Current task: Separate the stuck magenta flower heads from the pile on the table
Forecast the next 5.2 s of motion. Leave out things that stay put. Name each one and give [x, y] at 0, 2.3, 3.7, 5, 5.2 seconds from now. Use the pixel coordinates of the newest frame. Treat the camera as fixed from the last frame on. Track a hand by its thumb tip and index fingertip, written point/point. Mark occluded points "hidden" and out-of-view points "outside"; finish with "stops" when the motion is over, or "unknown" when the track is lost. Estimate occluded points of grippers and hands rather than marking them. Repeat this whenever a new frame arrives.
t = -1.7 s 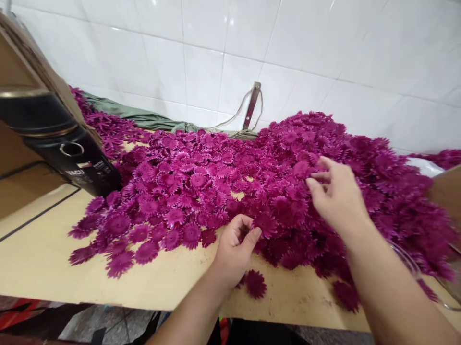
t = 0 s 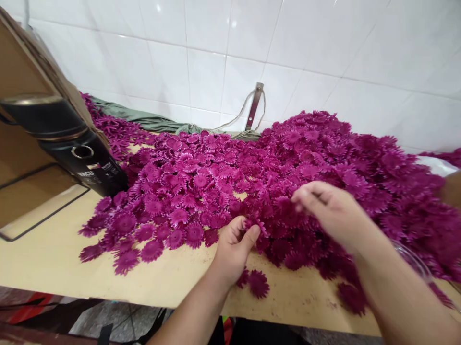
left hand: [261, 226]/[250, 237] [261, 226]/[258, 237] [266, 229]/[265, 236] [265, 234]/[263, 242] [264, 233]/[265, 231]
right hand: [294, 195]/[295, 202] [335, 170]/[333, 159] [317, 185]/[315, 176] [336, 179]/[339, 166] [295, 196]/[289, 188]

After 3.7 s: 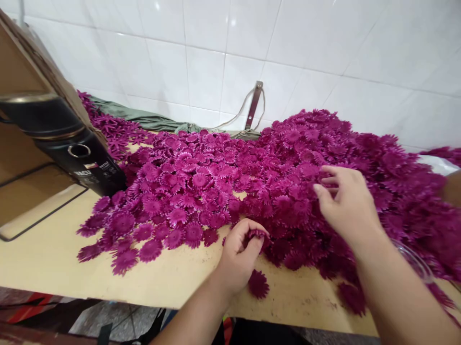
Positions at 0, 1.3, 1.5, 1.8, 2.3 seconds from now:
left hand: [267, 230]/[266, 237] [267, 234]/[264, 243] [265, 233]/[266, 231] [256, 245]/[266, 226] [259, 250]/[277, 244]
right hand: [320, 186]/[318, 176] [339, 179]/[343, 166] [297, 196]/[291, 188] [237, 207]/[239, 202] [269, 179]/[265, 175]

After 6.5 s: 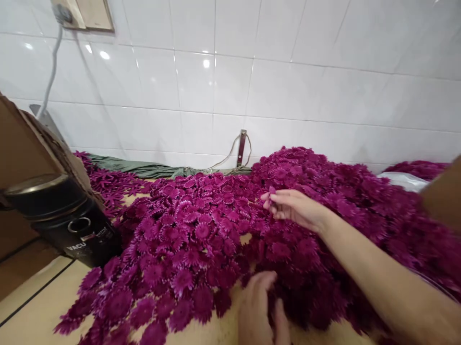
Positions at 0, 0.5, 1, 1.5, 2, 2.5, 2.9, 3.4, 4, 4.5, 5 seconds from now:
stack of magenta flower heads: hidden [313, 288] [331, 287] [344, 279] [356, 271] [368, 264] [308, 252] [309, 267] [299, 265] hidden hidden
left hand: [270, 299]/[272, 273] [307, 285]/[313, 294] [319, 277]/[321, 299] [428, 295]/[427, 295] [412, 294]/[411, 294] [376, 268]/[377, 270] [314, 261]/[306, 245] [315, 259]/[304, 274] [294, 236]/[310, 246] [292, 235]/[317, 242] unknown
right hand: [264, 199]/[260, 203] [327, 300]/[319, 324] [334, 293]/[325, 290] [422, 300]/[413, 296] [420, 292]/[422, 303] [376, 267]/[358, 265] [315, 251]/[319, 265] [307, 251]/[310, 272] [302, 261]/[296, 274] [297, 250]/[292, 263] [289, 271]/[268, 224]

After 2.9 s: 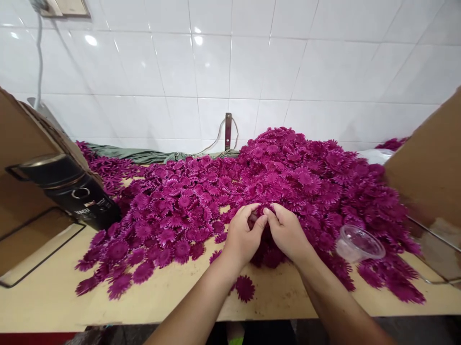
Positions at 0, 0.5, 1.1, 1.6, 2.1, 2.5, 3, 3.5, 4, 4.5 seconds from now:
stack of magenta flower heads: [261, 211] [256, 218] [251, 218] hidden hidden hidden hidden hidden hidden hidden
left hand: [264, 216]/[262, 206] [260, 212]/[253, 224] [249, 198]/[263, 205] [248, 197]/[269, 202] unknown
right hand: [267, 209]/[269, 219] [255, 207]/[259, 223] [252, 215]/[249, 225] [248, 206]/[247, 218] [226, 213]/[227, 188] [231, 204]/[233, 177] [240, 195]/[236, 170] [245, 192]/[243, 169] [249, 185]/[249, 168] [245, 183]/[237, 169]

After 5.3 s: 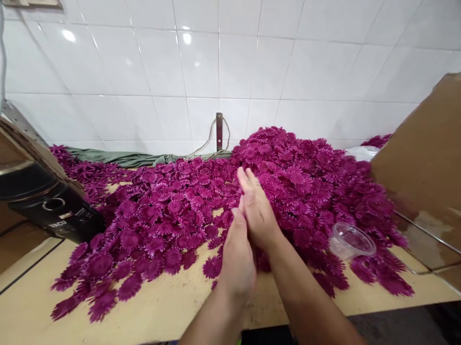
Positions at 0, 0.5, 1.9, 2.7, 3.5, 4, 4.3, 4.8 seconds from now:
stack of magenta flower heads: hidden [259, 212] [242, 218] [240, 219] [248, 215] [238, 215] [243, 216] [243, 221]
right hand: [245, 190]/[235, 169] [270, 178]/[249, 177] [249, 212]/[240, 212] [273, 185]/[266, 185] [251, 214]/[251, 218] [270, 179]/[274, 163] [244, 213]/[240, 216] [273, 179]/[268, 162]

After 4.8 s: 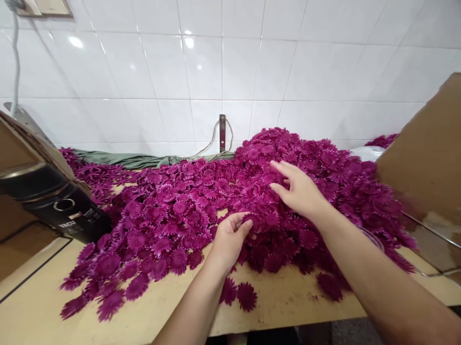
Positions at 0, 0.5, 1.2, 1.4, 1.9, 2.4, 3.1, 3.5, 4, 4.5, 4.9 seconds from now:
stack of magenta flower heads: [249, 221] [249, 212] [251, 214] [254, 214] [251, 223] [251, 218] [251, 212] [249, 224] [242, 216] [251, 214] [245, 213]
left hand: [260, 220]/[254, 222] [255, 208]/[253, 221] [256, 211]/[249, 228] [263, 214]/[258, 228] [263, 222]/[256, 227] [257, 208]/[255, 228] [254, 207]/[250, 222] [264, 218]/[256, 231] [254, 209]/[246, 223] [255, 214]/[258, 223] [254, 214]/[251, 219]
right hand: [277, 180]/[272, 163] [254, 215]/[245, 208] [258, 212]/[255, 209] [258, 213]/[263, 218] [281, 183]/[284, 167] [254, 214]/[249, 214] [257, 209]/[253, 206] [274, 179]/[272, 178] [276, 182]/[272, 184] [255, 216]/[249, 213] [248, 206]/[248, 210]

